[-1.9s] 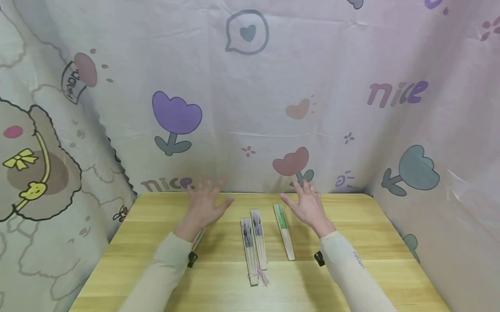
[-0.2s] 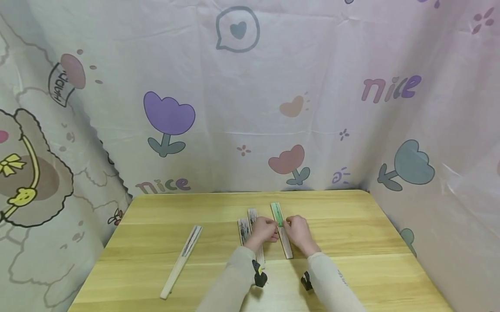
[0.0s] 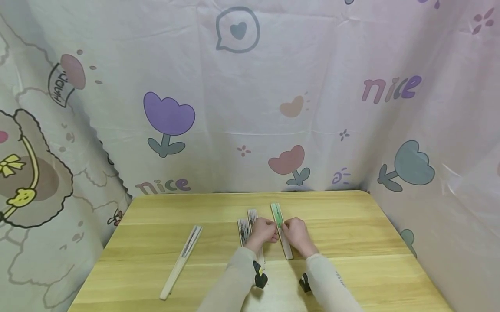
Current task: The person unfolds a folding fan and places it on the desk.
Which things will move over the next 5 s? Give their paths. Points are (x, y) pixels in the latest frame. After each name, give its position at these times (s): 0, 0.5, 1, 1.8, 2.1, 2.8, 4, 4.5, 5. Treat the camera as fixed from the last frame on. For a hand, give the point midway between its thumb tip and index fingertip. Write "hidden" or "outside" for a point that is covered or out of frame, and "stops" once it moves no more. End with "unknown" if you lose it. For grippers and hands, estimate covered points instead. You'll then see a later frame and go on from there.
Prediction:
green folding fan: (281, 229) (281, 229) (279, 228) (257, 216) (249, 214) (245, 213) (243, 206) (242, 202) (240, 198)
left hand: (271, 227) (272, 229) (271, 226) (249, 212) (243, 212) (236, 212) (225, 207) (221, 207) (216, 207)
right hand: (278, 229) (278, 228) (277, 224) (255, 215) (245, 214) (243, 214) (250, 207) (253, 205) (256, 203)

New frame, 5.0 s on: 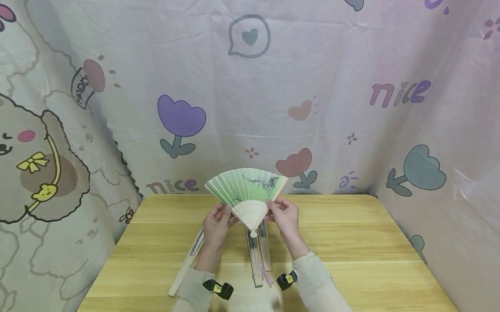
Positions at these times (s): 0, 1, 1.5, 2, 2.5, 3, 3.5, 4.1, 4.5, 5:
green folding fan: (248, 198) (248, 191) (248, 188) (248, 186) (251, 185) (259, 187) (282, 194) (305, 203) (312, 209) (313, 214)
left hand: (225, 207) (220, 205) (216, 206) (215, 207) (216, 207) (226, 209) (249, 211) (272, 211) (280, 215) (279, 218)
right hand: (264, 203) (268, 200) (270, 199) (273, 200) (278, 202) (286, 204) (306, 213) (328, 223) (334, 229) (335, 233)

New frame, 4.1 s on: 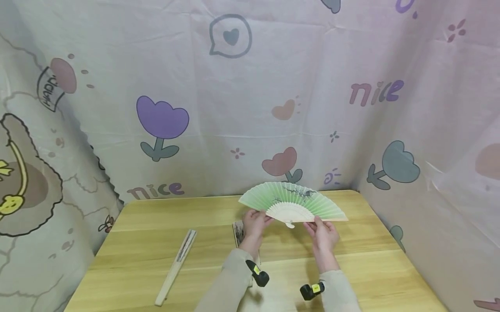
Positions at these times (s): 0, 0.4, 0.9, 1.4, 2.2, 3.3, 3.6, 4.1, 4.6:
green folding fan: (291, 201) (298, 206) (299, 211) stops
gray floral folding fan: (259, 257) (259, 257) (259, 257) (259, 257) (259, 257) (258, 239) (258, 238) (256, 236) (257, 232)
left hand: (259, 211) (267, 214) (267, 218) (268, 224) (255, 214) (245, 236) stops
right hand: (314, 220) (320, 225) (321, 229) (318, 233) (308, 233) (253, 232) stops

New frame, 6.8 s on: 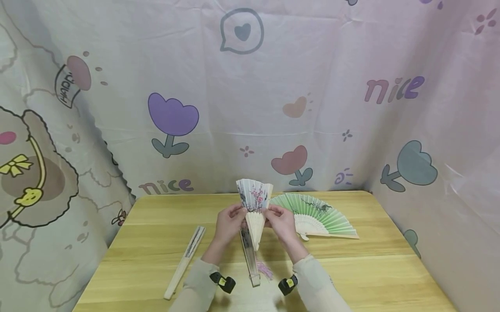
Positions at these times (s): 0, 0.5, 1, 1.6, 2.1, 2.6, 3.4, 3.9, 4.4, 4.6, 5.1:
gray floral folding fan: (255, 211) (255, 209) (254, 206) (254, 204) (254, 201) (254, 200) (253, 195) (253, 193) (254, 194) stops
left hand: (240, 209) (235, 208) (232, 208) (231, 208) (230, 207) (228, 206) (222, 207) (220, 207) (221, 208) (221, 208) (223, 212)
right hand: (258, 210) (262, 209) (265, 208) (268, 207) (271, 206) (271, 205) (273, 205) (275, 207) (277, 208) (279, 208) (284, 209)

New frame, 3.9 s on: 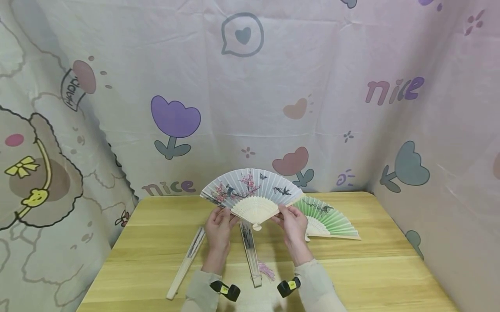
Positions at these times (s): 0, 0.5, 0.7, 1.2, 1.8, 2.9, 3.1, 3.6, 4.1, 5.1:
gray floral folding fan: (254, 194) (255, 195) (255, 194) (258, 193) (275, 206) (311, 242) (312, 242) stops
left hand: (222, 208) (223, 209) (223, 209) (225, 213) (243, 222) (276, 252) (277, 253) (274, 254) (262, 248) (233, 243)
right hand: (276, 208) (279, 209) (280, 210) (285, 210) (301, 224) (336, 267) (337, 270) (339, 273) (329, 264) (251, 239)

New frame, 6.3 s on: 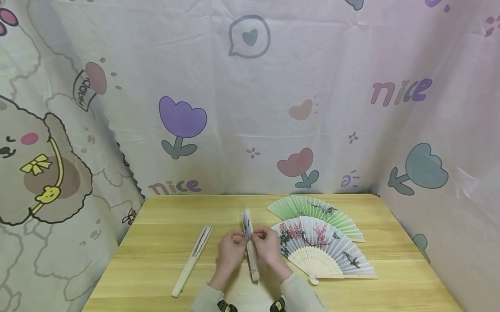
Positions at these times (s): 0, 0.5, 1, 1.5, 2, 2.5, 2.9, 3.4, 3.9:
gray floral folding fan: (250, 244) (244, 224) (243, 219) (240, 212) (239, 206) (237, 200) (238, 196) (238, 192) (235, 195)
left hand: (241, 240) (238, 222) (234, 219) (223, 214) (217, 210) (210, 211) (208, 212) (204, 213) (201, 216)
right hand: (247, 237) (243, 219) (244, 216) (250, 212) (254, 209) (258, 208) (262, 209) (264, 209) (261, 214)

